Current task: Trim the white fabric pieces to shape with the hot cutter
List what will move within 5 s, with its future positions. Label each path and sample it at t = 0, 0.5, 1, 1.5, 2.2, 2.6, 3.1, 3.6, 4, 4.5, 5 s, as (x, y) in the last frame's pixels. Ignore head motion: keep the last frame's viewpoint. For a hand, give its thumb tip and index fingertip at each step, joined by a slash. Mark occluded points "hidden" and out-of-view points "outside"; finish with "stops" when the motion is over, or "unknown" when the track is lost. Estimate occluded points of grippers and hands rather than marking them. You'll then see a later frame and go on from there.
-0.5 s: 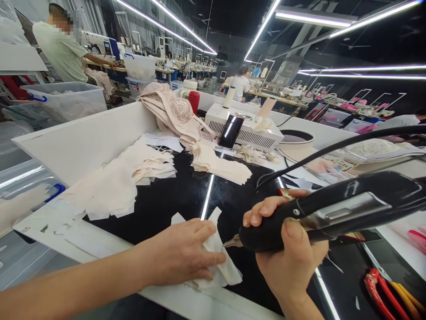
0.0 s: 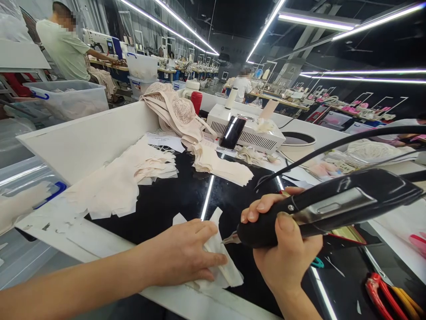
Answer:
black handheld hot cutter: (319, 208) (312, 197) (315, 200) (312, 203) (299, 191) (293, 189) (346, 192) outside stops
white fabric piece: (212, 260) (212, 259) (204, 261) (204, 261) (205, 261) (203, 259) (204, 259) (200, 249) (191, 258) (195, 275) (196, 283)
teal thread snips: (315, 262) (315, 262) (315, 262) (315, 262) (315, 262) (315, 262) (315, 262) (282, 242) (295, 253) (282, 271) (262, 300)
left hand: (214, 280)/(226, 260) (215, 281)/(228, 258) (204, 228)/(219, 234) (194, 226)/(212, 238) (192, 227)/(212, 239) (194, 225)/(212, 237) (223, 251)/(223, 246) (210, 232)/(208, 242) (216, 241)/(206, 243) (244, 277)/(226, 264) (248, 309)/(235, 288)
right hand: (274, 207)/(287, 193) (268, 197)/(282, 186) (271, 202)/(282, 187) (271, 206)/(281, 189) (260, 191)/(274, 182) (259, 188)/(271, 178) (284, 200)/(293, 188) (285, 246)/(277, 228) (295, 252)/(288, 254) unknown

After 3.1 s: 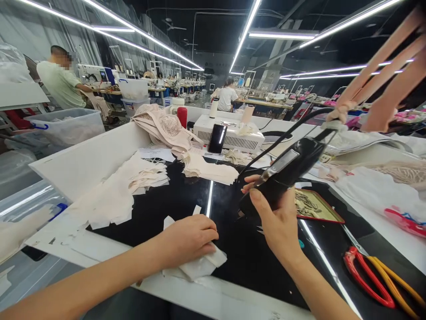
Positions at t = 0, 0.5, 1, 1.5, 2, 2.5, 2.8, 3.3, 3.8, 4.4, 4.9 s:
black handheld hot cutter: (283, 175) (386, 214) stops
white fabric piece: (198, 256) (194, 248) (185, 256) (185, 266) (186, 272) (191, 269) (192, 270) (193, 271) (193, 272) (193, 271) (194, 276)
teal thread snips: (300, 244) (269, 232) (280, 241) (267, 257) (245, 285) (234, 299) (233, 304) (232, 304) (230, 308) (231, 312) (234, 318)
left hand: (215, 247)/(215, 242) (203, 231)/(201, 241) (206, 236)/(199, 240) (223, 258)/(215, 255) (227, 284)/(223, 274) (224, 291)/(220, 288) (219, 291)/(219, 293) (219, 292)/(218, 296) (219, 293)/(220, 297) (219, 291)/(216, 301) (219, 295)/(218, 307)
right hand: (249, 189)/(259, 179) (271, 235)/(266, 221) (280, 239)/(277, 244) unknown

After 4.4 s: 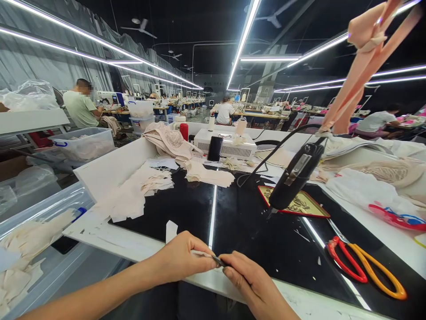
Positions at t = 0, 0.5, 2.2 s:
white fabric piece: (196, 253) (196, 256) (178, 238)
teal thread snips: (220, 262) (222, 266) (277, 248)
left hand: (216, 266)/(215, 277) (216, 269)/(216, 282) (192, 218)/(189, 226)
right hand: (223, 266)/(211, 267) (221, 268)/(213, 276) (208, 238)/(206, 214)

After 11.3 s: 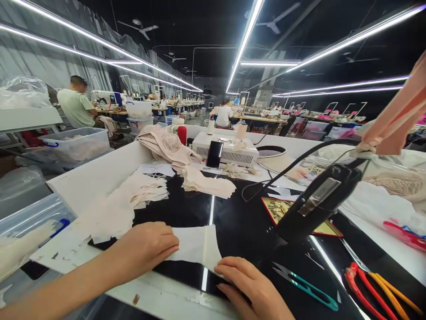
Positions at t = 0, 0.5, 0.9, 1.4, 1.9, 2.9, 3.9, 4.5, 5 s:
black handheld hot cutter: (318, 201) (318, 201) (296, 194) (267, 186) (269, 187) (269, 187) (276, 187) (273, 189) (272, 190)
white fabric piece: (192, 245) (185, 253) (185, 258) (180, 259) (176, 256) (172, 255) stops
left hand: (177, 242)/(172, 251) (209, 248)/(213, 252) (212, 256)/(217, 263) (223, 258)/(221, 263) (224, 256)/(226, 259) (219, 257)/(223, 260) stops

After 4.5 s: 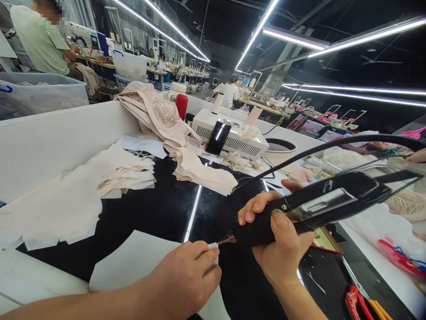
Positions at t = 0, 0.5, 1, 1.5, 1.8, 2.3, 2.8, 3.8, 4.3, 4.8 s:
black handheld hot cutter: (313, 209) (312, 211) (311, 212) (379, 269) (381, 263) (369, 259) (366, 257) (369, 258) (362, 257) (377, 270)
white fabric piece: (150, 262) (149, 263) (150, 263) (146, 246) (155, 247) (155, 246) (152, 245) stops
left hand: (208, 265)/(213, 270) (207, 265)/(212, 271) (206, 264)/(212, 270) (197, 241)/(207, 247) (218, 278)/(220, 289) (229, 279)/(219, 292) (223, 269)/(221, 281) (220, 273)/(215, 290) (222, 275)/(217, 290) (221, 277)/(219, 287)
right hand: (269, 205)/(284, 186) (269, 206)/(283, 187) (269, 210)/(289, 186) (329, 261)/(340, 227) (328, 267)/(333, 229) (318, 265)/(324, 229) (331, 270)/(325, 231) (337, 270)/(326, 230) (323, 261)/(321, 228) (331, 279)/(327, 239)

